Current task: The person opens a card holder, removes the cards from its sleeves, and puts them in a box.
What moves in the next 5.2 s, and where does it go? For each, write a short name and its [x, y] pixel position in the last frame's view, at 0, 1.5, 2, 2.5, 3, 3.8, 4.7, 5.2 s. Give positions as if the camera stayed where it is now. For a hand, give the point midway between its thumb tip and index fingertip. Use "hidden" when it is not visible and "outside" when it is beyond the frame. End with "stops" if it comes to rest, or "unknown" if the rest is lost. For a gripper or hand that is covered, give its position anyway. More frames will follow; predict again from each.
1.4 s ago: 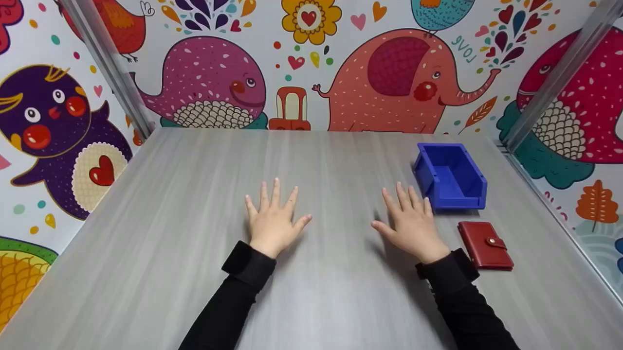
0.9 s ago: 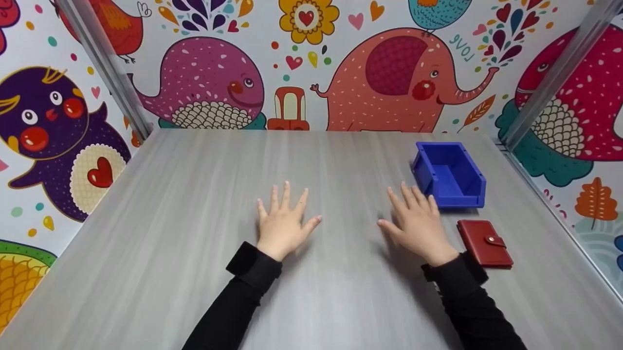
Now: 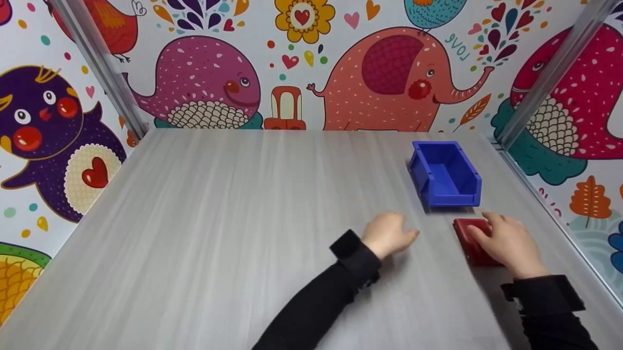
red leather card holder: [474, 240] [474, 244] [470, 246] [460, 241] [426, 230] [364, 222] [337, 219] [336, 220]
right hand: [474, 226] [481, 246] [477, 249] [468, 244] [434, 233] [375, 225] [349, 225] [347, 224]

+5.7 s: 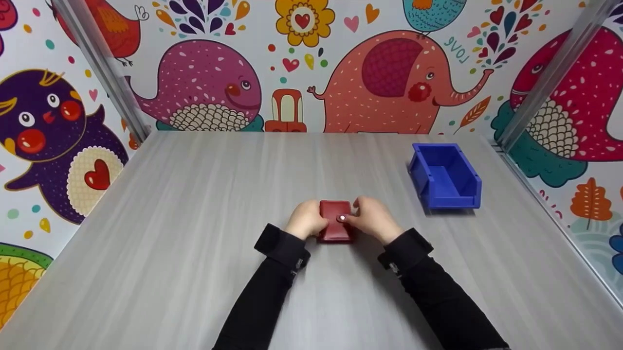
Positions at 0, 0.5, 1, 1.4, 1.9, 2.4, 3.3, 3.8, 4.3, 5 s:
left hand: [323, 225] [321, 225] [321, 226] [320, 226] [320, 225] [323, 225] [322, 226] [322, 226] [322, 220] [348, 227]
right hand: [348, 219] [342, 221] [342, 222] [345, 222] [345, 220] [347, 218] [367, 215] [372, 223] stops

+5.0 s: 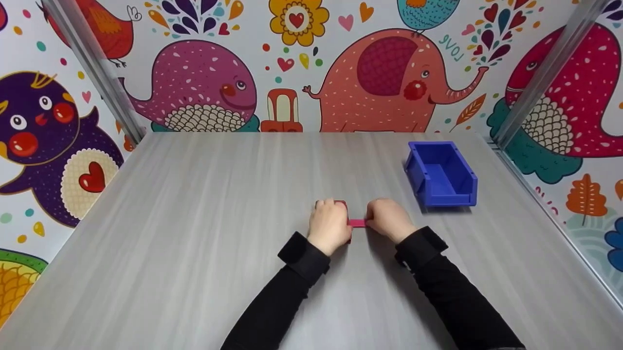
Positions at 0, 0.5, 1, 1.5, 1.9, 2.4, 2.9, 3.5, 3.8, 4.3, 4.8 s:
red leather card holder: [338, 216] [330, 210] [330, 210] [341, 216] [334, 222] [330, 223] [326, 222] [322, 222] stops
left hand: [345, 226] [350, 229] [346, 229] [343, 223] [328, 223] [313, 221] [302, 220] [289, 220] [287, 216] [284, 223] [285, 227]

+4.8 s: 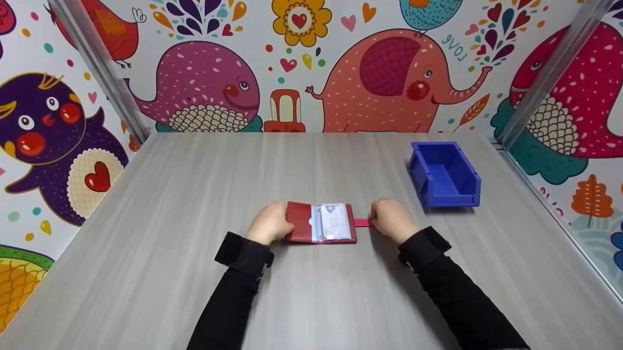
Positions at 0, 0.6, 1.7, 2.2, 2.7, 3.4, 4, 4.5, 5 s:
left hand: [288, 226] [288, 229] [288, 230] [288, 231] [288, 231] [288, 229] [296, 214] [318, 215] [317, 222]
right hand: [374, 225] [375, 225] [348, 220] [341, 226] [343, 231] stops

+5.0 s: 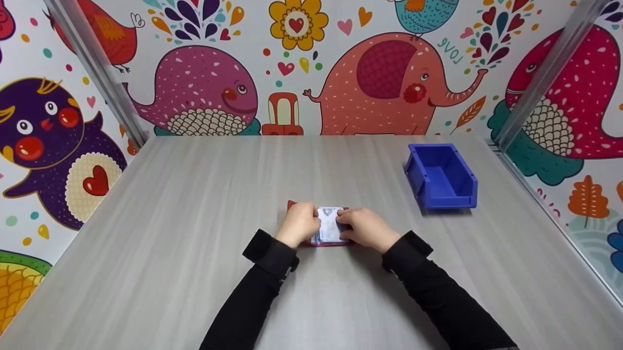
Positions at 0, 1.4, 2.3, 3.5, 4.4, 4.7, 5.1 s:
white printed card: [330, 224] [329, 224] [329, 224] [323, 223] [316, 223] stops
left hand: [315, 224] [315, 227] [317, 227] [310, 226] [304, 228] stops

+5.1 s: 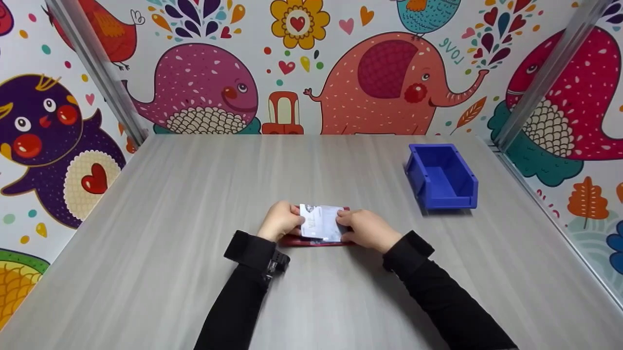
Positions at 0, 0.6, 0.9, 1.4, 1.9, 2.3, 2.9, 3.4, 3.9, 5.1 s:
white printed card: [311, 221] [307, 211] [310, 207] [321, 208] [328, 212] [330, 213] [332, 213] [343, 210] [362, 205] [421, 191]
left hand: [302, 224] [296, 215] [299, 210] [309, 212] [317, 216] [319, 217] [319, 215] [302, 208] [282, 206] [289, 224]
right hand: [339, 234] [339, 236] [340, 229] [339, 210] [337, 214] [338, 213] [339, 212] [350, 210] [370, 206] [428, 192]

